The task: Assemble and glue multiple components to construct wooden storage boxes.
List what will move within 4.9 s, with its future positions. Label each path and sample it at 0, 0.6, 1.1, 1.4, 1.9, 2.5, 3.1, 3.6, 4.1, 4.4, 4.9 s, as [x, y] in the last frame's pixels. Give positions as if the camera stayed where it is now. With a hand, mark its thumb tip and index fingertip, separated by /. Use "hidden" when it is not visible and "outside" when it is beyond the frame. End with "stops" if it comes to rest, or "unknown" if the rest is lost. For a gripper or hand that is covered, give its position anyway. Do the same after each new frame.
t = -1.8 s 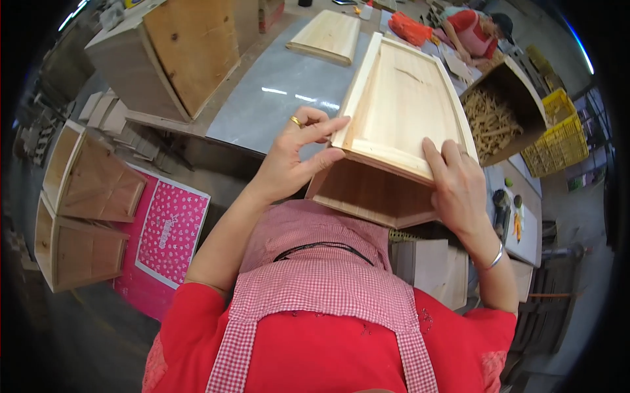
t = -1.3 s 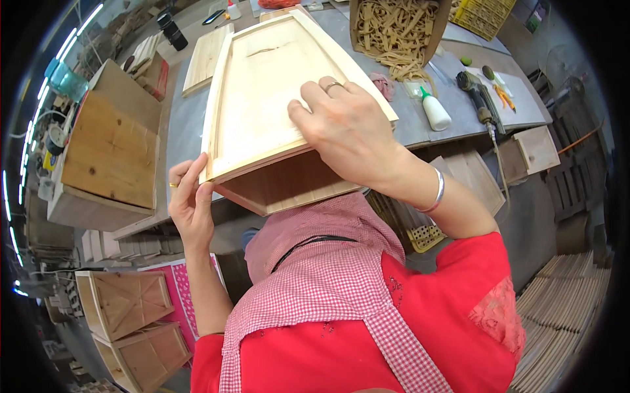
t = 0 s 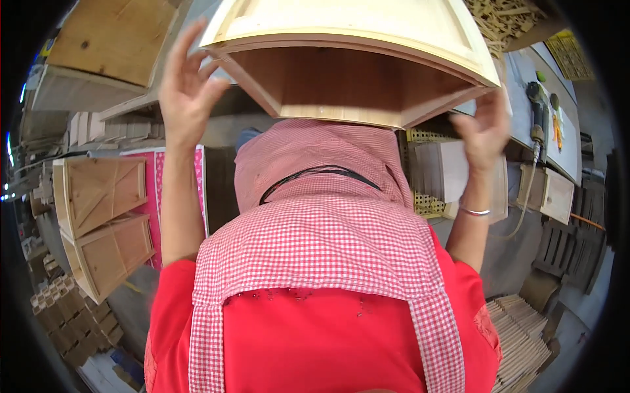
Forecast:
tapered wooden box: [349, 49] [330, 27] [313, 38] [315, 43] outside outside outside outside outside outside outside
tan rubber band: hidden hidden hidden [479, 14] outside [308, 65] [350, 39] [354, 33] [302, 34] outside outside
left hand: [229, 73]/[215, 39] [273, 125]/[267, 112] [261, 147]/[256, 128] [219, 147]/[212, 134] outside [184, 96]/[156, 105] [251, 122]/[258, 106] [257, 120]/[264, 99] [471, 75]/[491, 57] [473, 82]/[482, 69] [335, 51]/outside
right hand: [448, 118]/[485, 69] [402, 132]/[410, 120] [477, 22]/[478, 20] [479, 13]/[483, 14] outside [531, 103]/[533, 114] [425, 130]/[426, 123] [439, 70]/[446, 60] [453, 64]/[448, 52] outside outside

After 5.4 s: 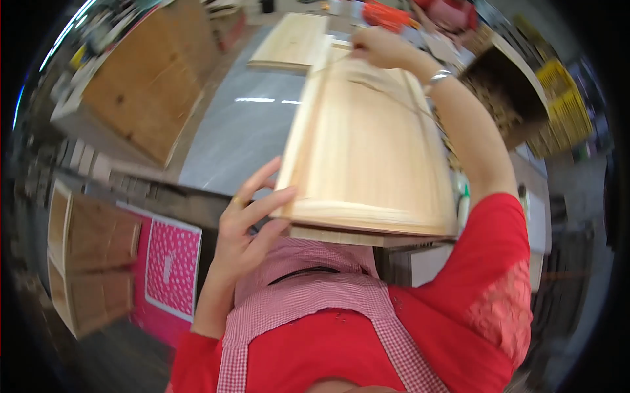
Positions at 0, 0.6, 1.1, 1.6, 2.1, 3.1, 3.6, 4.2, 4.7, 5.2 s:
tapered wooden box: [366, 147] [367, 151] [361, 147] [365, 146] [392, 151] [392, 151] [392, 151] [357, 149] [347, 157] [332, 93]
tan rubber band: [374, 84] [367, 100] [367, 100] [367, 100] [367, 100] [367, 100] [367, 100] [367, 100] [362, 76] [328, 120]
tan rubber band: hidden hidden hidden [440, 136] [417, 145] [348, 170] [355, 207] [355, 207] [336, 252] [328, 186]
left hand: [281, 223]/[289, 190] [259, 233]/[253, 190] [255, 237]/[244, 194] [260, 219]/[255, 177] [352, 250]/[365, 222] [251, 239]/[267, 229] [234, 210]/[241, 198] [319, 75]/[298, 84] [303, 27]/[269, 45] [258, 63]/[253, 70]
right hand: [348, 58]/[355, 55] [442, 137]/[444, 134] [438, 119]/[438, 120] [455, 122]/[460, 131] [376, 255]/[385, 244] [404, 245]/[407, 244] [450, 224]/[449, 217] [404, 86]/[408, 99] [427, 54]/[428, 62] [377, 91]/[410, 65]

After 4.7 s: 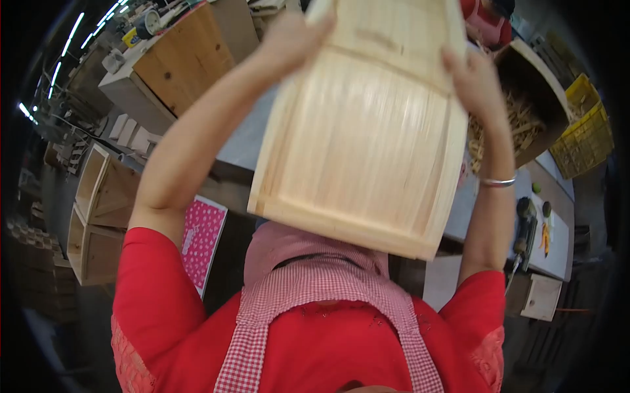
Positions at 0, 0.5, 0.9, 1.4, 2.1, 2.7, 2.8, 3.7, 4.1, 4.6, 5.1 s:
tapered wooden box: [364, 133] [355, 77] [360, 75] [378, 79] [375, 56] [335, 73] [337, 81] [349, 82] [345, 65] [337, 12] [378, 20]
tan rubber band: [384, 67] [353, 103] [350, 127] [353, 132] [371, 105] [315, 109] [323, 114] [335, 116] [326, 115] [313, 74] hidden
tan rubber band: [345, 220] [348, 161] [356, 168] [372, 170] [376, 155] [282, 144] [286, 153] [296, 171] [293, 167] [293, 93] hidden
left hand: [335, 24]/[308, 38] [297, 50]/[293, 58] [280, 76]/[286, 85] [446, 23]/outside outside outside outside [307, 85]/[305, 103] [263, 11]/[263, 1] outside [286, 29]/[290, 5]
right hand: [442, 50]/[448, 61] [399, 82]/[429, 61] [409, 116]/[439, 92] [407, 95]/[397, 109] [478, 44]/[489, 32] [501, 12]/[491, 14] [504, 13]/[494, 18] [493, 7]/[494, 19] [480, 3]/[482, 24] [502, 22]/[491, 28] [497, 62]/[492, 61]

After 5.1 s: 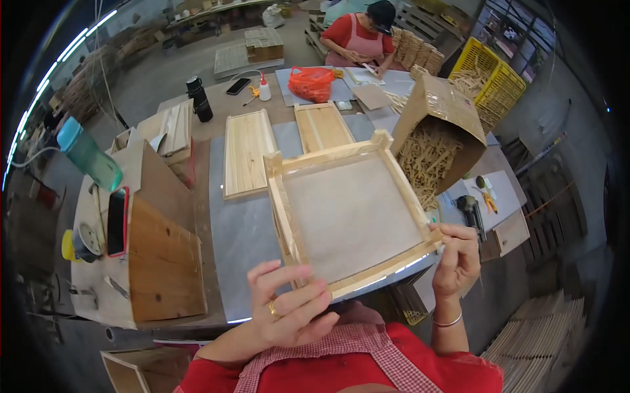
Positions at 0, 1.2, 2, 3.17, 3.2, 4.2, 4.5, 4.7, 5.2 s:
tapered wooden box: [346, 216] [329, 215] [317, 200] [296, 230] [295, 226] [280, 241] [286, 225] [308, 221] [316, 219]
tan rubber band: hidden hidden hidden hidden hidden [387, 199] [403, 182] [393, 129] [320, 207]
left hand: [332, 313]/[326, 299] [261, 143]/[279, 159] [223, 193]/[243, 196] [211, 152]/[230, 171] [210, 152]/[227, 172] [200, 155]/[214, 177] [216, 147]/[230, 165] [262, 140]/[246, 114] [260, 236]/[245, 243]
right hand: [448, 243]/[444, 244] [372, 128]/[378, 145] [390, 138]/[390, 149] [344, 129]/[342, 142] [349, 130]/[346, 140] [398, 201]/[398, 205] [418, 156]/[417, 161] [404, 113]/[401, 119] [372, 200]/[393, 192]

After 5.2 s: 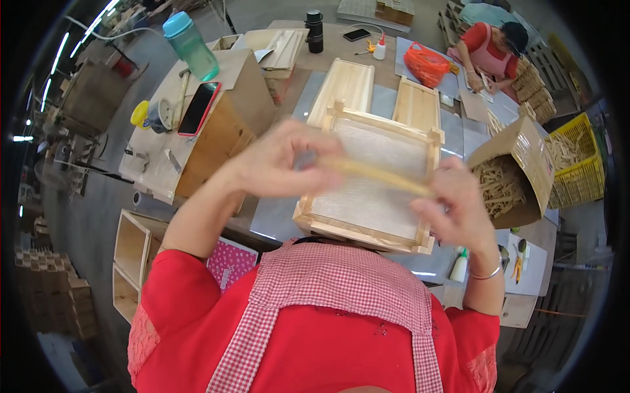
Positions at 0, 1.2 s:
tan rubber band: [379, 175] [439, 174]
left hand: [322, 173]/[307, 172] [288, 211]/[293, 193]
right hand: [422, 194]/[441, 198] [424, 243]/[433, 236]

